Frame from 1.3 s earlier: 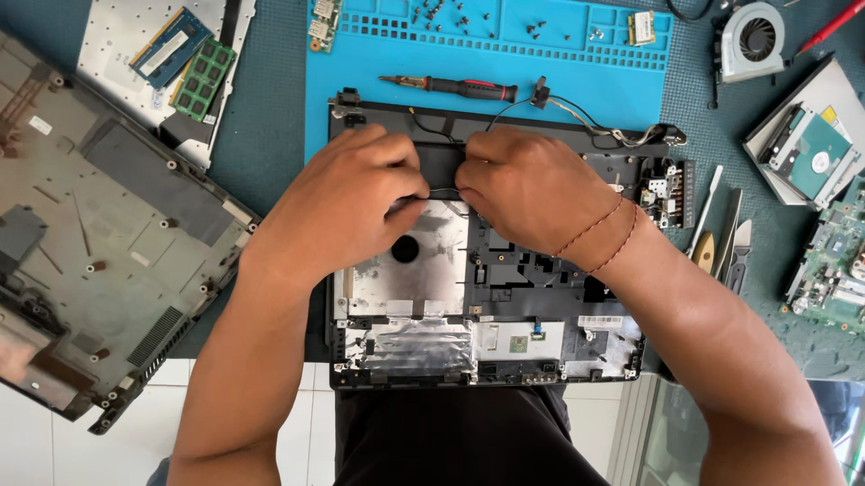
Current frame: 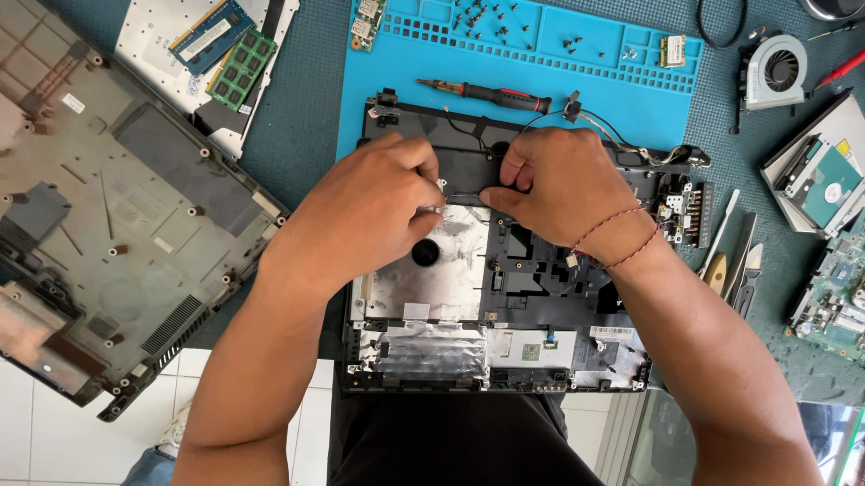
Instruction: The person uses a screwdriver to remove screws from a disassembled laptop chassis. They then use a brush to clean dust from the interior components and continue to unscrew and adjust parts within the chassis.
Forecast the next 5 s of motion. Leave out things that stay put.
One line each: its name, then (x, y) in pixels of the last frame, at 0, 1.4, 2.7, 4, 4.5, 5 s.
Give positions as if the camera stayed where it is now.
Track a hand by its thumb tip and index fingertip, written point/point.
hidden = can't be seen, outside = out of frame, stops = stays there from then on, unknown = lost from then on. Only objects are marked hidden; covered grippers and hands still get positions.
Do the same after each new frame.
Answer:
black and red screwdriver with yellowish collar: (487, 94) (487, 94) (530, 105) (560, 236) (564, 229) (542, 212)
left hand: (440, 217)/(428, 224) (415, 218)/(403, 235) (404, 143)/(392, 132) (475, 236)/(450, 215) (473, 232)/(449, 208) (453, 214)/(414, 191)
right hand: (485, 196)/(512, 190) (451, 214)/(442, 206) (535, 112)/(528, 97) (560, 246)/(561, 218) (582, 243)/(586, 190) (581, 232)/(596, 193)

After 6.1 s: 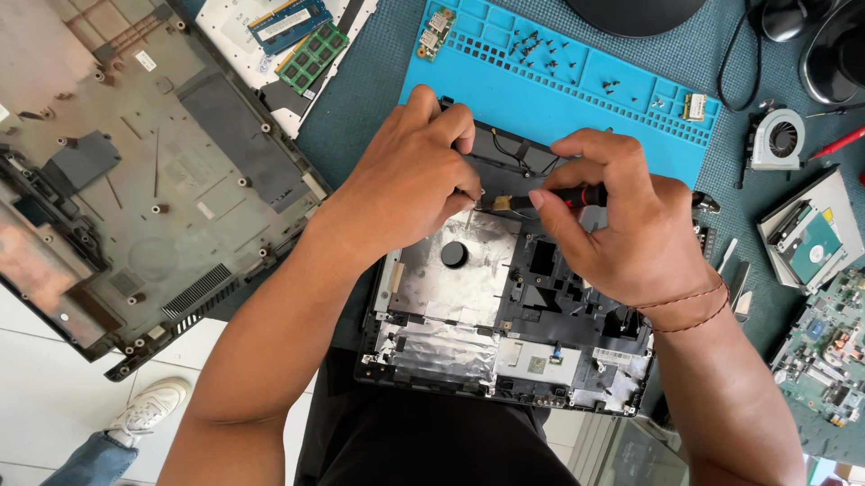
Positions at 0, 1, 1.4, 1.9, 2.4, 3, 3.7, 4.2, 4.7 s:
black and red screwdriver with yellowish collar: (538, 201) (512, 209) (514, 211) (517, 210) (518, 210) (530, 210) (511, 208) (491, 208) (485, 209)
left hand: (473, 199)/(466, 196) (471, 190)/(463, 189) (473, 188)/(463, 189) (463, 194)/(462, 198) (463, 194)/(468, 183) (468, 189)/(464, 197) (468, 189)/(464, 193) (461, 173)/(447, 197) (469, 175)/(460, 190)
right hand: (539, 191)/(569, 146) (515, 219)/(521, 199) (521, 232)/(521, 180) (524, 226)/(517, 180) (524, 220)/(530, 197) (512, 207)/(577, 216) (520, 219)/(521, 202) (509, 210)/(506, 213) (519, 202)/(500, 206)

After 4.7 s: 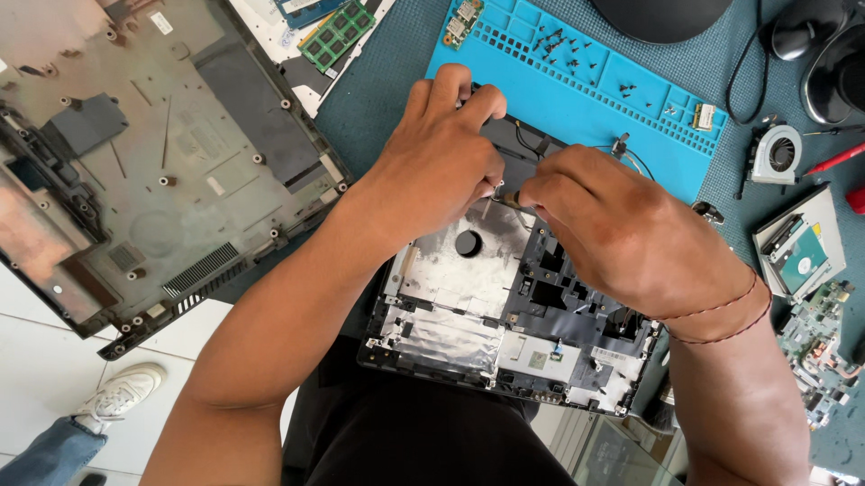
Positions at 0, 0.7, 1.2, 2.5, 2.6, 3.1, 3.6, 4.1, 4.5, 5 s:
black and red screwdriver with yellowish collar: (518, 198) (538, 195) (536, 200) (551, 204) (541, 202) (537, 201) (551, 199) (540, 201) stops
right hand: (553, 193)/(533, 196) (546, 217)/(552, 172) (538, 209)/(570, 188) (532, 200)/(599, 218) (548, 216)/(568, 174) (539, 208)/(577, 200) (537, 191)/(596, 202) (550, 215)/(568, 196) (546, 209)/(572, 196) (539, 197)/(596, 197)

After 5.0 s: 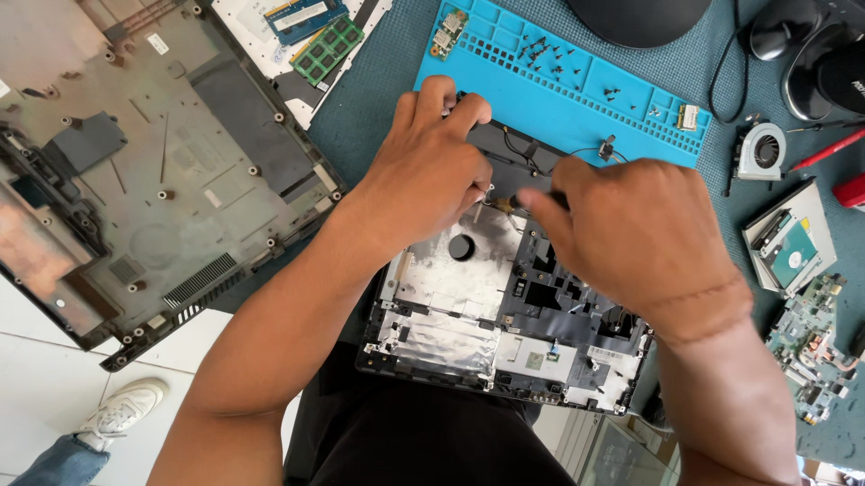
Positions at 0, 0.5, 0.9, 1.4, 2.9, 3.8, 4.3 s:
black and red screwdriver with yellowish collar: (522, 201) (611, 189) (610, 214) (629, 224) (620, 192) (541, 173) (528, 174)
left hand: (480, 182)/(470, 192) (533, 215)/(565, 171) (562, 196)/(566, 191) (574, 174)/(583, 158) (519, 180)/(528, 115) (458, 189)/(459, 145) (455, 179)/(455, 147)
right hand: (526, 199)/(582, 197) (631, 173)/(625, 190) (627, 198)/(608, 221) (673, 232)/(639, 223) (651, 192)/(651, 183) (544, 171)/(554, 162) (532, 176)/(540, 166)

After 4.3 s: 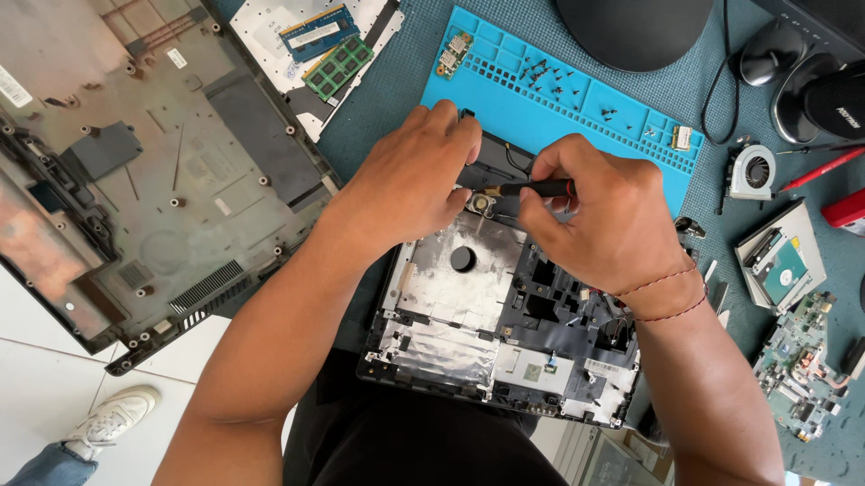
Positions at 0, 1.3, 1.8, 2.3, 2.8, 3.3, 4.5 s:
black and red screwdriver with yellowish collar: (530, 189) (511, 187) (513, 188) (524, 176) (515, 185) (528, 187) (514, 186)
left hand: (459, 192)/(460, 162) (455, 196)/(458, 186) stops
right hand: (534, 191)/(542, 182) (507, 203)/(517, 160) (519, 202)/(522, 177) (500, 174)/(555, 170) (518, 203)/(522, 158) (504, 184)/(559, 187) (498, 192)/(542, 184)

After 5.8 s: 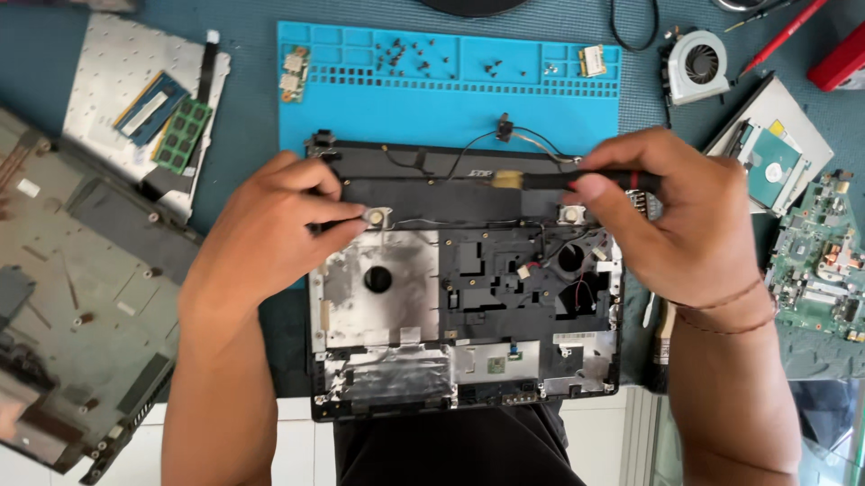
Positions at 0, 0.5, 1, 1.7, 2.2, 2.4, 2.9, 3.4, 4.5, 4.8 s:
black and red screwdriver with yellowish collar: (554, 181) (666, 214) (680, 205) (626, 213) (630, 210) (636, 213) (634, 211) (624, 208) (593, 207) hidden
left hand: (359, 225)/(362, 211) (419, 212)/(405, 211) (562, 233)/(557, 184) (540, 218)/(546, 209) (538, 218)/(549, 208) (533, 220)/(550, 207) (510, 227)/(551, 203) (507, 227)/(547, 206) stops
right hand: (584, 182)/(591, 161) (672, 202)/(695, 203) (697, 189)/(713, 191) (636, 207)/(658, 200) (643, 204)/(666, 201) (651, 204)/(672, 204) (641, 200)/(663, 207) (626, 197)/(652, 198) (587, 218)/(608, 205) (625, 223)/(611, 234)

